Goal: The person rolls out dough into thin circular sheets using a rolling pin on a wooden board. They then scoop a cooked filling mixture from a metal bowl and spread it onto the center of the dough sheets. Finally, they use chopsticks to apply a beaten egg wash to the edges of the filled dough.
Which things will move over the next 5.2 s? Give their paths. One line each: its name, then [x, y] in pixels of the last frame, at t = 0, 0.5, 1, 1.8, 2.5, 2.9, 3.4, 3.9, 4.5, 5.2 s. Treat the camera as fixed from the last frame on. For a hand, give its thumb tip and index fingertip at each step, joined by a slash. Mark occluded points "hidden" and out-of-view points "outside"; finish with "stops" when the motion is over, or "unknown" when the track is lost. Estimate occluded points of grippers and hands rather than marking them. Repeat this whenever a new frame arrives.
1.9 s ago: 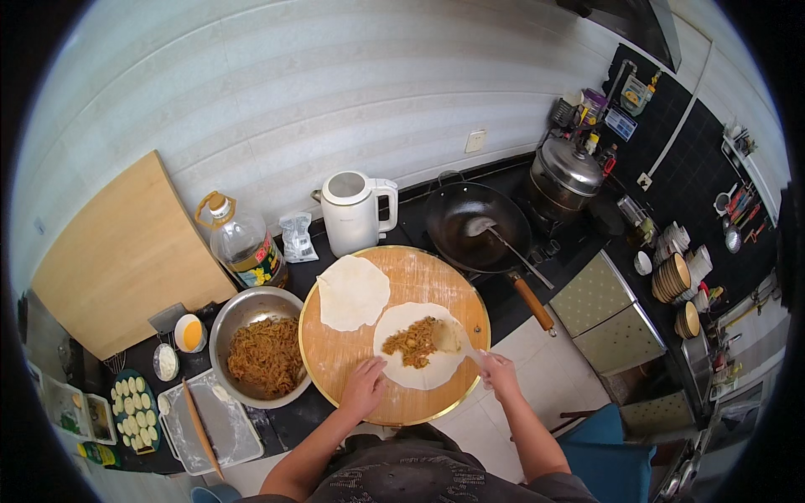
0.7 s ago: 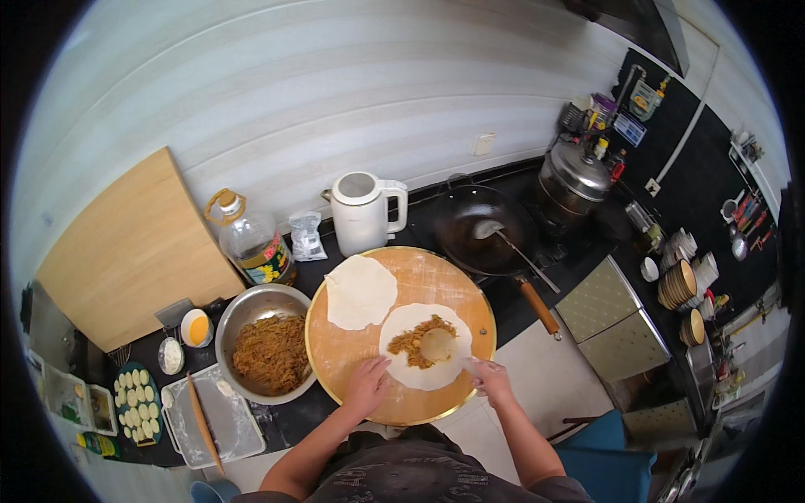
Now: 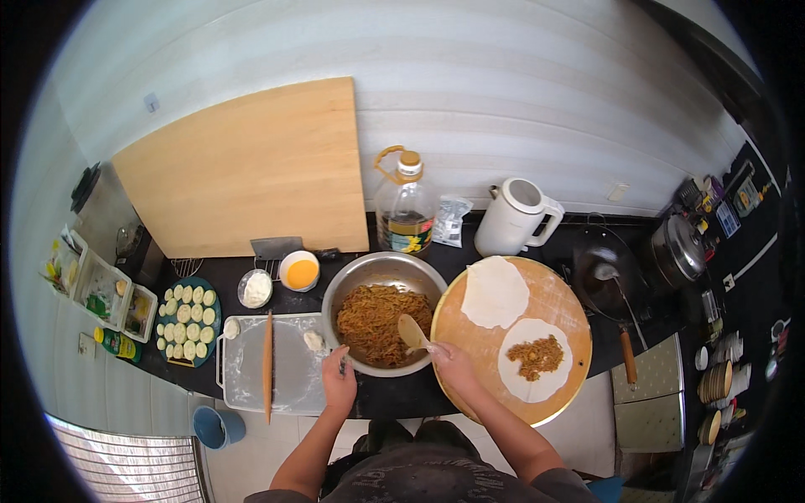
translucent plastic rice paddle: [419, 338] [397, 353] [386, 353] [454, 341] [558, 380] [550, 380] [559, 380] [538, 387] [570, 384] [556, 350]
left hand: [350, 363]/[347, 351] [341, 354]/[333, 339] [342, 354]/[332, 338] [359, 341]/[349, 326] [440, 354]/[438, 339] [464, 364]/[466, 350] [477, 367]/[479, 354] [478, 370]/[479, 358] stops
right hand: [435, 349]/[435, 345] [407, 356]/[414, 352] [403, 352]/[400, 361] [486, 358]/[479, 376] [563, 405]/[567, 397] [565, 401]/[561, 396] [578, 393]/[571, 393] [560, 399]/[552, 400] [587, 395]/[580, 396] [571, 364]/[564, 364]

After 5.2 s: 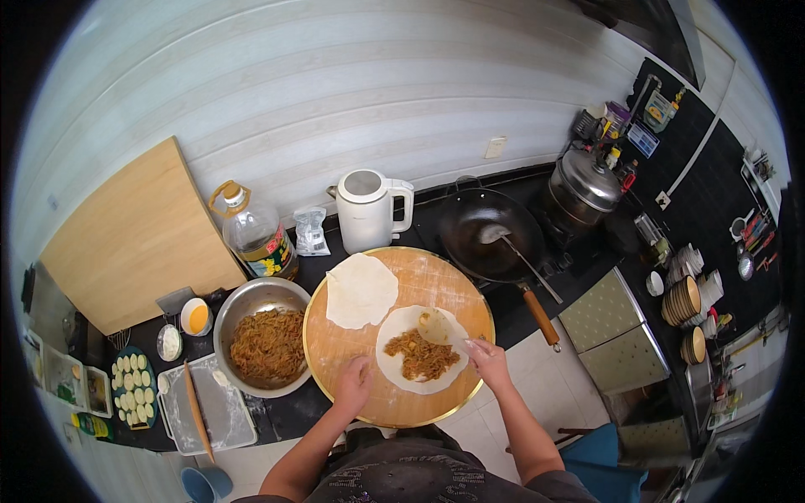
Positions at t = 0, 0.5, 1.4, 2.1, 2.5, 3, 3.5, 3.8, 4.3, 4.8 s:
translucent plastic rice paddle: [445, 333] [429, 339] [451, 339] [437, 366] [466, 337] [450, 329] [449, 327] [463, 327] [467, 321] [469, 338]
right hand: [467, 343]/[462, 345] [453, 346]/[447, 344] [476, 349]/[471, 351] [467, 370]/[461, 371] [489, 349]/[484, 348] [475, 339]/[472, 335] [473, 332]/[468, 331] [490, 334]/[484, 337] [489, 334]/[482, 333] [497, 347]/[491, 347]

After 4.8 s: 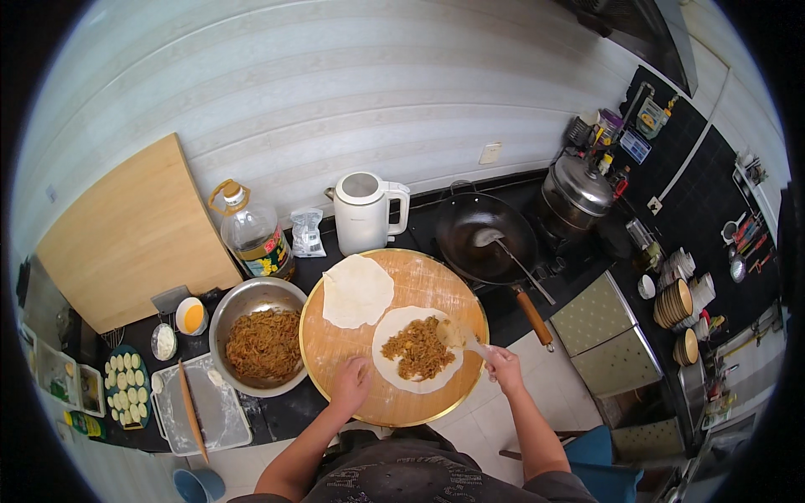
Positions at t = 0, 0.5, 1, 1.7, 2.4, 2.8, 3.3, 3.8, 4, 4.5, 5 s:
translucent plastic rice paddle: [463, 338] [462, 330] [475, 355] [461, 366] [432, 372] [458, 351] [306, 344] [268, 362] [275, 369] stops
left hand: [368, 376]/[367, 362] [367, 376]/[366, 363] [367, 376]/[365, 363] [366, 375]/[365, 362] [367, 376]/[367, 363] [358, 376]/[357, 364] [265, 379]/[262, 370] [231, 388]/[226, 378] stops
right hand: [491, 347]/[485, 348] [485, 341]/[479, 341] [501, 363]/[495, 365] [488, 374]/[484, 377] [461, 381]/[455, 383] [486, 365]/[479, 365] [328, 357]/[328, 348] [284, 380]/[283, 368] [290, 379]/[290, 365] [287, 385]/[293, 372] [283, 373]/[287, 370]

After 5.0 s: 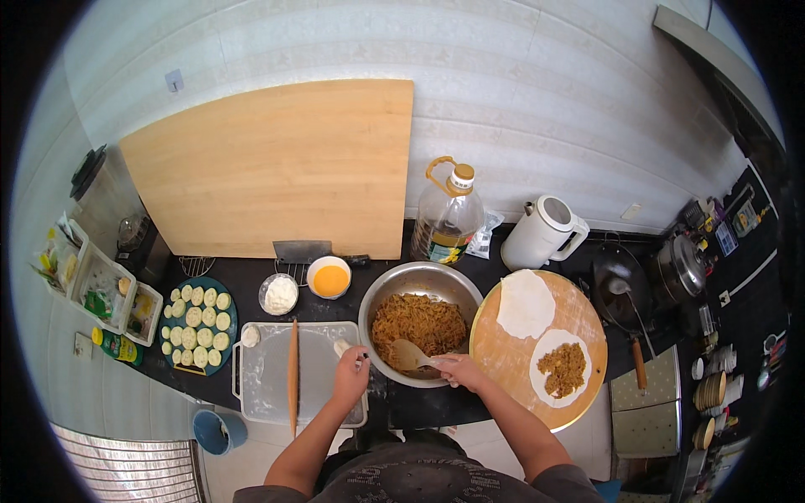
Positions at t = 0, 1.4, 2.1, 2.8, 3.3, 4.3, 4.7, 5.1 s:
translucent plastic rice paddle: [416, 358] [428, 341] [563, 365] [573, 358] [579, 350] [584, 351] [586, 358] [581, 368]
left hand: [369, 361]/[366, 352] [367, 354]/[366, 343] [441, 348]/[444, 339] [475, 359]/[479, 349] [484, 363]/[485, 354] [491, 365]/[492, 355] stops
right hand: [433, 364]/[431, 360] [448, 352]/[443, 356] [570, 387]/[566, 386] [579, 379]/[579, 372] [585, 368]/[584, 362] [593, 367]/[589, 365] [596, 374]/[591, 373] [593, 385]/[587, 386]

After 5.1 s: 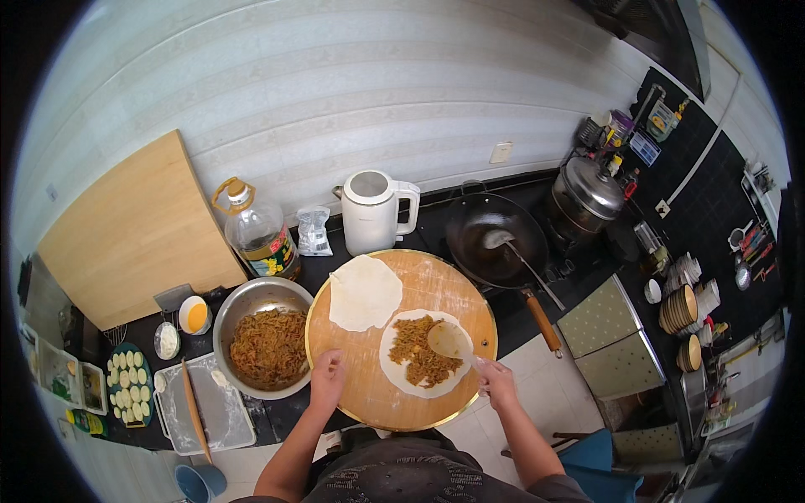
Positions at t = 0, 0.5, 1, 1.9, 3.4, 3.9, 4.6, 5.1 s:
translucent plastic rice paddle: [457, 346] [425, 336] [427, 364] [404, 355] [380, 370] [379, 374] [403, 378] [427, 369]
left hand: [342, 365]/[340, 354] [344, 367]/[341, 357] [343, 368]/[341, 360] [416, 376]/[418, 377] [367, 389]/[365, 377] [368, 396]/[365, 381] [384, 393]/[385, 379] [411, 385]/[407, 374]
right hand: [477, 363]/[473, 364] [448, 347]/[446, 347] [447, 376]/[445, 375] [413, 395]/[424, 375] [457, 388]/[458, 376] [461, 385]/[462, 375] [467, 385]/[467, 377] [470, 385]/[472, 377]

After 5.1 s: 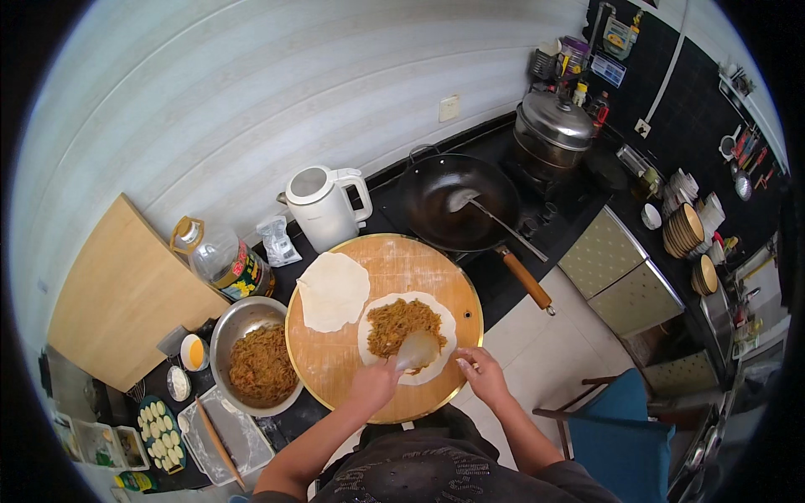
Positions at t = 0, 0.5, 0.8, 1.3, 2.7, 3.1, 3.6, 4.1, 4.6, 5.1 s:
translucent plastic rice paddle: [413, 355] [389, 349] [417, 337] [440, 323] [461, 331] [470, 356] [454, 367] [438, 356] [331, 361] [273, 372]
left hand: [399, 374]/[394, 363] [395, 358]/[408, 359] [403, 356]/[412, 356] [359, 360]/[364, 356] [341, 361]/[346, 358] [336, 365]/[342, 362] [337, 365]/[343, 362] [330, 370]/[336, 367] [267, 395]/[274, 390] [227, 418]/[231, 413]
right hand: [462, 362]/[462, 353] [414, 381]/[414, 370] [437, 368]/[440, 350] [458, 341]/[460, 330] [485, 351]/[485, 338] [494, 372]/[494, 358] [476, 387]/[475, 373] [464, 375]/[463, 360] [355, 372]/[351, 358] [298, 383]/[288, 374]

